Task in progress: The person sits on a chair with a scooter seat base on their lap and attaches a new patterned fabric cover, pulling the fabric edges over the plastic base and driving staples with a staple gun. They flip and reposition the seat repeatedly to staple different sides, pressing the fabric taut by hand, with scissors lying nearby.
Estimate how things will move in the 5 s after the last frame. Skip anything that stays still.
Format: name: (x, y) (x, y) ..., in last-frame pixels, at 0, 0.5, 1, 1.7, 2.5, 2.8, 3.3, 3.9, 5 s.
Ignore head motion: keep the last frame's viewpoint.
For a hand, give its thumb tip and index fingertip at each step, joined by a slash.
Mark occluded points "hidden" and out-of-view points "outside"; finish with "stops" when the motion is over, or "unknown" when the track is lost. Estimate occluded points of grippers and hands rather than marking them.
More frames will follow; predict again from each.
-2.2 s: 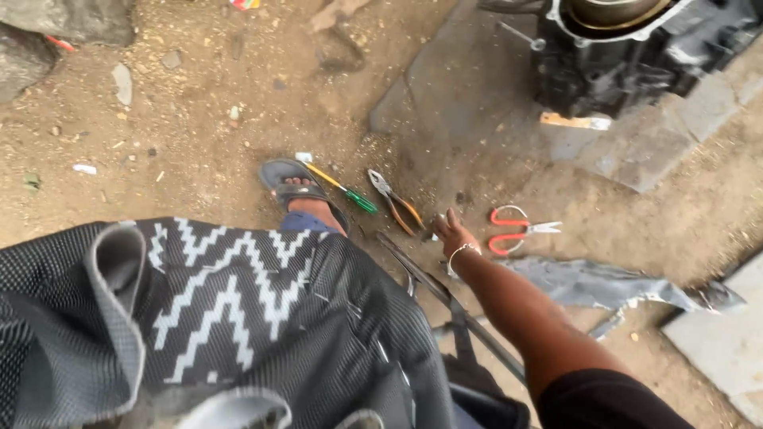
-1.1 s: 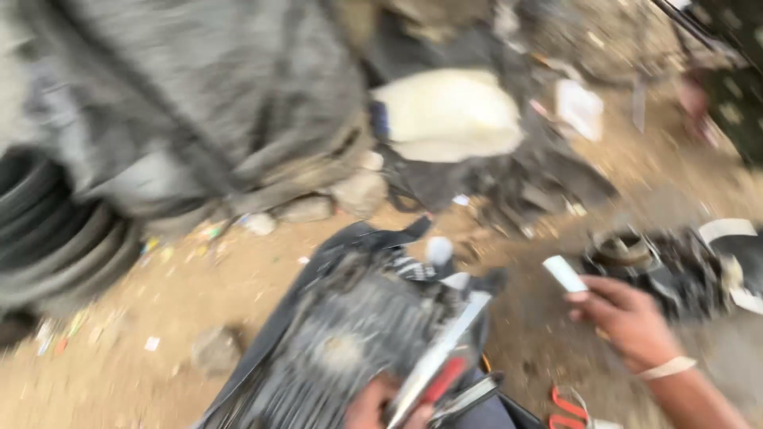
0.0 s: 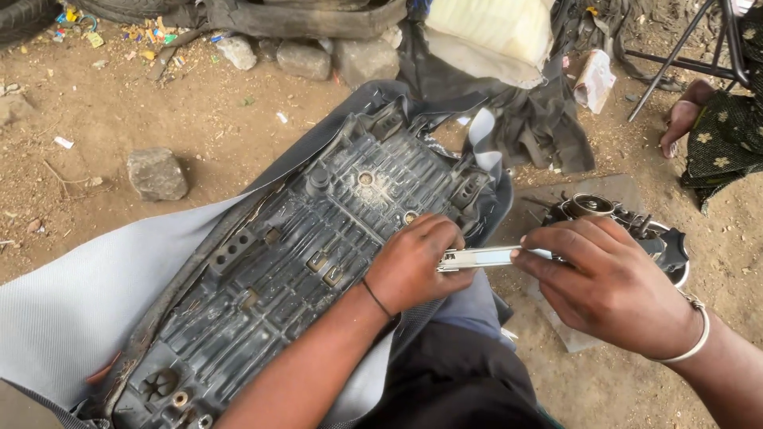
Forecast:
scooter seat with patterned fabric cover: (304, 256) (307, 257) (314, 254) (315, 252) (324, 251) (326, 255) (326, 267) (316, 283) (312, 269)
silver staple gun with red handle: (483, 259) (476, 256) (489, 253) (496, 257) (499, 254) (504, 262) (519, 252) (509, 296) (444, 302)
left hand: (468, 270)/(454, 247) (471, 268)/(452, 247) (473, 263)/(457, 246) (472, 265)/(457, 245) (476, 261)/(457, 244) (479, 273)/(464, 253) (492, 270)/(469, 248) (497, 265)/(458, 261) (414, 283)/(407, 276)
right hand: (537, 279)/(518, 258) (494, 273)/(486, 252) (518, 271)/(522, 258) (527, 279)/(524, 253) (623, 244)/(619, 226) (641, 259)/(625, 269) (574, 274)/(596, 262) (513, 331)/(511, 276) (434, 327)/(432, 285)

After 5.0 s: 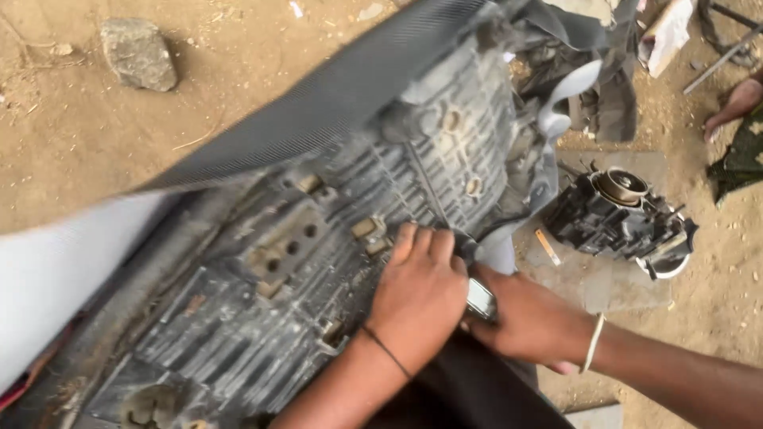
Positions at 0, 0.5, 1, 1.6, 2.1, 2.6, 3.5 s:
scooter seat with patterned fabric cover: (334, 232) (339, 263) (317, 222) (325, 240) (363, 222) (350, 220) (346, 231)
silver staple gun with red handle: (479, 298) (470, 300) (482, 280) (504, 290) (504, 259) (505, 267) (478, 267)
left hand: (456, 274)/(445, 263) (452, 282)/(463, 231) (469, 266)/(436, 243) (495, 286)/(455, 270) (462, 276)/(473, 252) (449, 268)/(461, 246) (444, 263)/(459, 246)
right hand: (465, 325)/(467, 273) (468, 342)/(476, 293) (480, 314)/(477, 263) (494, 324)/(498, 282) (504, 292)/(500, 249) (496, 309)/(506, 253) (471, 301)/(481, 246)

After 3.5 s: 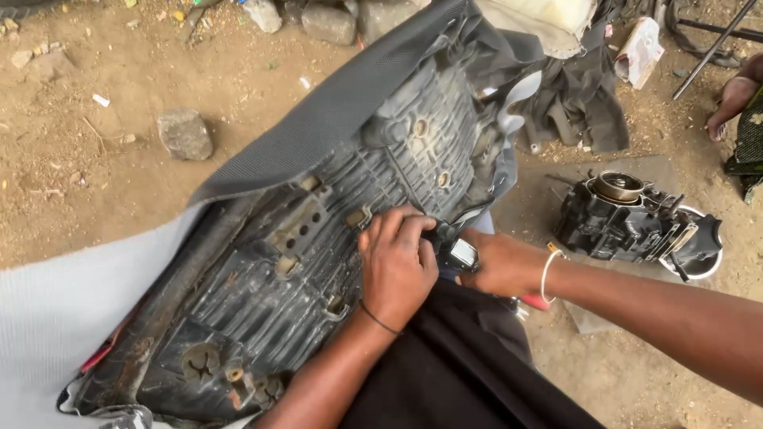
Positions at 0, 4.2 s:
scooter seat with patterned fabric cover: (334, 226) (414, 150)
left hand: (420, 241)/(429, 224) (243, 295)/(250, 256)
right hand: (460, 283)/(463, 237) (531, 13)/(552, 20)

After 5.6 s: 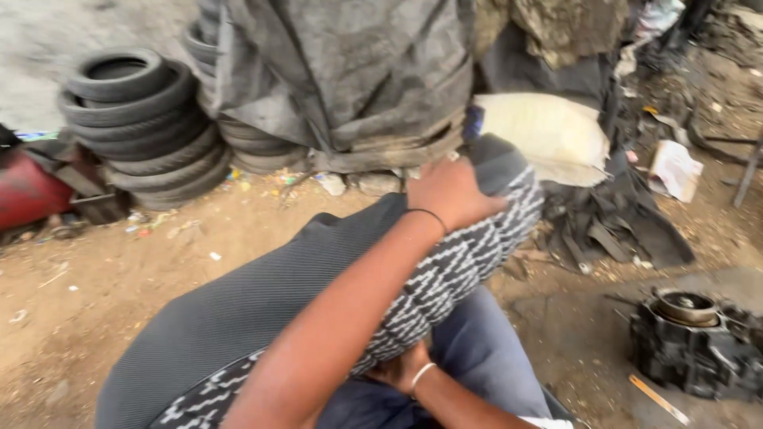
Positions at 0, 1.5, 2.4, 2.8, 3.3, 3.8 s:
scooter seat with patterned fabric cover: (334, 304) (372, 299) (364, 279) (365, 270) (368, 277) (347, 295)
left hand: (503, 207)/(463, 181) (426, 259)/(418, 235) (405, 214)/(399, 207) (402, 188)/(392, 191) (415, 221)/(386, 221) (379, 245)/(384, 245)
right hand: (417, 315)/(374, 325) (458, 274)/(446, 231) (432, 208)/(434, 200) (425, 191)/(437, 192) (423, 222)/(449, 204) (393, 321)/(387, 228)

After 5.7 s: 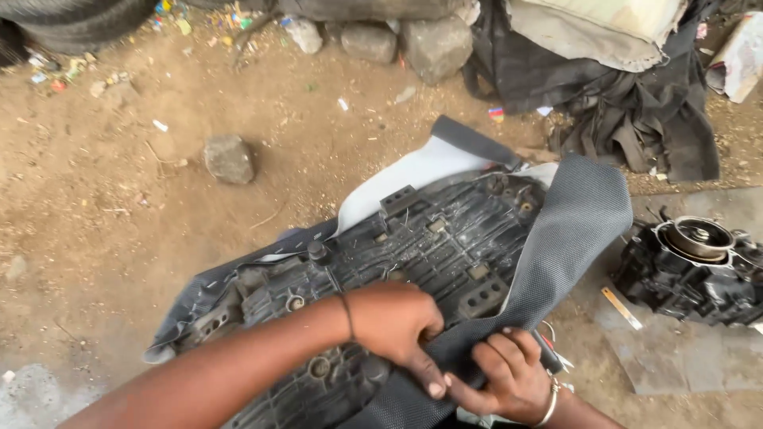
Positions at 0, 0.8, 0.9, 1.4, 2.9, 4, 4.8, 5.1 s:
scooter seat with patterned fabric cover: (376, 286) (341, 276) (340, 276) (326, 284) (337, 285) (334, 296) (366, 278) (352, 293)
silver staple gun with red handle: (483, 417) (525, 376) (529, 396) (524, 341) (503, 343) (599, 379) (539, 324) (524, 323)
left hand: (435, 393)/(401, 343) (455, 309)/(433, 315) (451, 306)/(432, 312) (449, 316)/(432, 324) (443, 306)/(439, 307) (496, 299)/(470, 293) (477, 289)/(474, 276) (482, 298)/(485, 274)
right hand: (464, 365)/(444, 376) (512, 427)/(518, 358) outside/(525, 370) (526, 374)/(526, 351) (501, 383)/(511, 367) outside/(578, 358) (513, 363)/(538, 353) (505, 355)/(519, 328)

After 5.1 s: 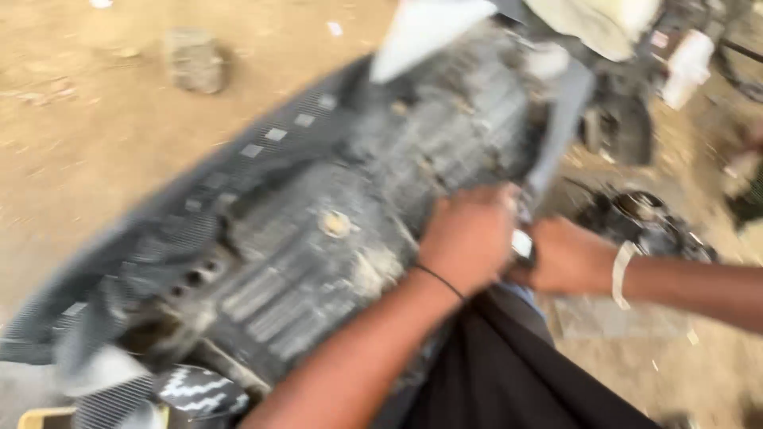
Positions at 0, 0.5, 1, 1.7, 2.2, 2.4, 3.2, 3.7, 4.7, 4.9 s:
scooter seat with patterned fabric cover: (364, 197) (379, 191) (371, 188) (378, 185) (374, 188) (373, 184) (361, 177) (365, 179) (375, 217) (380, 198)
silver staple gun with red handle: (522, 247) (569, 272) (525, 245) (534, 235) (569, 330) (510, 333) (567, 251) (527, 219) (555, 314) (541, 332)
left hand: (509, 210)/(510, 189) (523, 195)/(507, 194) (536, 202)/(505, 199) (532, 191)/(499, 169) (504, 191)/(487, 186) (500, 205)/(474, 200) (490, 215)/(471, 215) (502, 201)/(487, 205) (526, 239)/(514, 229) (502, 259)/(502, 252)
right hand: (502, 273)/(514, 253) (576, 307)/(564, 257) (508, 265)/(518, 244) (514, 271)/(543, 242) (621, 329)/(572, 324) (593, 325)/(544, 327) (600, 274)/(566, 265) (516, 252)/(539, 245) (550, 349)/(542, 298) (539, 363)/(532, 306)

